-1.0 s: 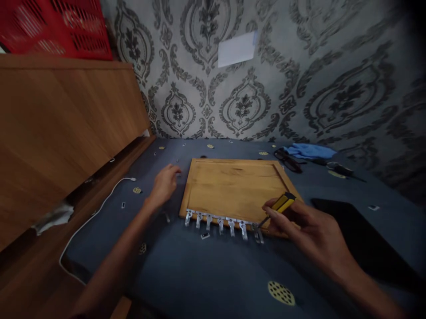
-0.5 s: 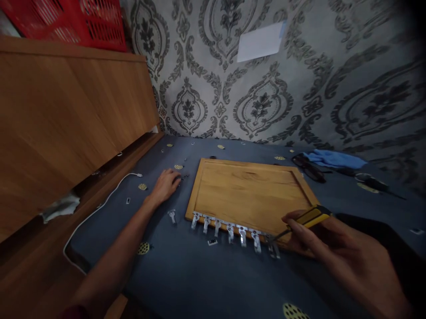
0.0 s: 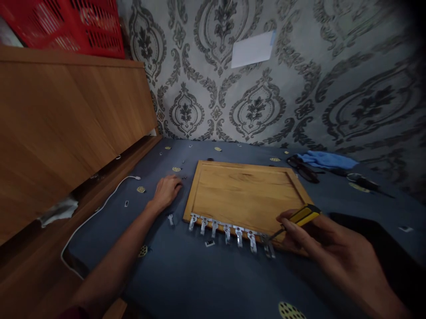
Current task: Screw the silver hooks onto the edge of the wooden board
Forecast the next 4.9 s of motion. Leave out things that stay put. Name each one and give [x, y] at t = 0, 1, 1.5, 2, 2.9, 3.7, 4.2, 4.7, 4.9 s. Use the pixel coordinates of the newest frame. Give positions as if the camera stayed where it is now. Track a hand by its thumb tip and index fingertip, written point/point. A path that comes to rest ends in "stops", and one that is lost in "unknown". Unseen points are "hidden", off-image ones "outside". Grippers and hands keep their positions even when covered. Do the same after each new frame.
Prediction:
left hand: [179, 186]/[182, 187] [175, 180]/[180, 180] [179, 186]/[180, 189] [176, 181]/[176, 181] [162, 189]/[166, 191] [168, 181]/[176, 179] [172, 169]/[179, 164] [176, 167]/[179, 166] [172, 167]/[177, 168]

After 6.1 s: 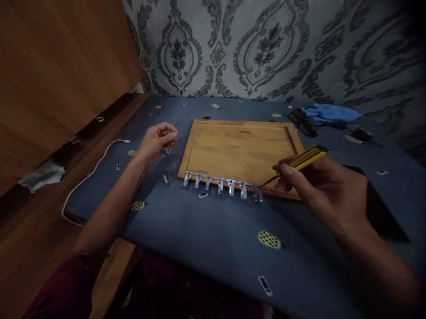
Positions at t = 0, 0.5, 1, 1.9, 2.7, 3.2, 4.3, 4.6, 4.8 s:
small screw: [178, 134] [213, 156] [230, 166] [258, 182] [257, 187] stops
left hand: [181, 135]/[173, 134] [218, 158]/[212, 153] [255, 176]/[259, 178] [250, 180]/[255, 184] [250, 186]/[253, 189] [249, 187]/[252, 189] [249, 186]/[253, 187] [249, 186]/[254, 189] [250, 186]/[256, 189]
right hand: [269, 164]/[277, 166] [275, 166]/[280, 171] [279, 168]/[282, 171] [277, 172]/[280, 170] stops

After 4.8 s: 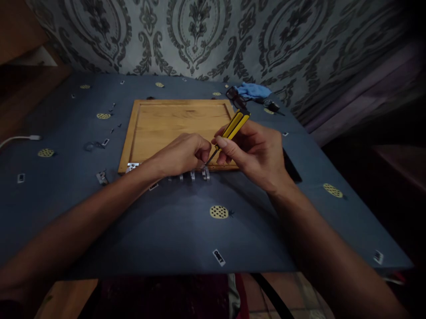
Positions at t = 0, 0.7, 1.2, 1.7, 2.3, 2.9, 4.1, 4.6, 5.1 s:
left hand: [198, 165]/[203, 166] [199, 166]/[202, 166] [209, 184]/[199, 166] [210, 180]/[196, 166] [209, 180]/[198, 167] [210, 180]/[197, 169] stops
right hand: [209, 143]/[216, 143] [208, 145]/[215, 144] [208, 144]/[216, 144] [208, 143]/[214, 143] [211, 136]/[218, 137] [214, 133]/[219, 137] [206, 141]/[217, 140] [207, 141]/[214, 134] [210, 143]/[217, 141]

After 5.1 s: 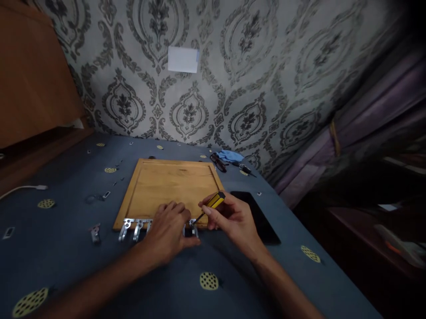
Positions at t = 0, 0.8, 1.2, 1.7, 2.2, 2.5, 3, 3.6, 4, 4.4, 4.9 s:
right hand: [196, 210]/[202, 206] [204, 204]/[202, 194] [201, 207]/[212, 207] [202, 205]/[214, 206] [205, 204]/[204, 196] [201, 207]/[210, 208] [201, 207]/[206, 205] [203, 207]/[207, 207] [205, 205]/[204, 196] [207, 204]/[207, 199] [201, 207]/[208, 205]

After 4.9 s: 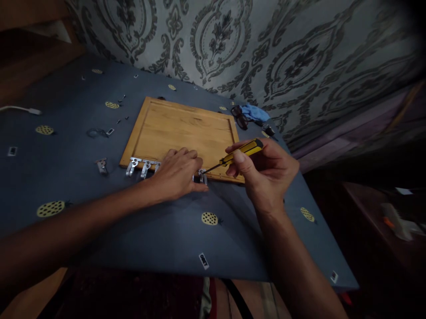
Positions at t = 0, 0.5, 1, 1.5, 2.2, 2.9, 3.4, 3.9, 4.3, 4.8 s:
right hand: [230, 149]/[234, 151] [226, 153]/[228, 152] [230, 150]/[231, 149] [228, 148]/[233, 150] [220, 157]/[226, 156] [225, 150]/[235, 153] [233, 150]/[229, 150] [232, 152]/[231, 147] [238, 146]/[247, 152] [234, 148]/[244, 156]

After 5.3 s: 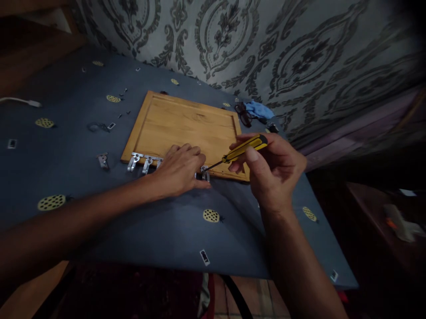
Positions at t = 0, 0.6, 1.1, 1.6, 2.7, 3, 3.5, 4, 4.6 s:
yellow and black screwdriver: [240, 151] [237, 152] [247, 149] [241, 152] [242, 153] [247, 151] [241, 151] [240, 152] [253, 149]
right hand: [239, 149]/[237, 143] [235, 149]/[238, 144] [245, 145]/[255, 148] [232, 148]/[242, 148] [239, 147]/[252, 149] [245, 144]/[259, 148] [237, 147]/[247, 140] [234, 148]/[245, 147] [248, 142]/[259, 144]

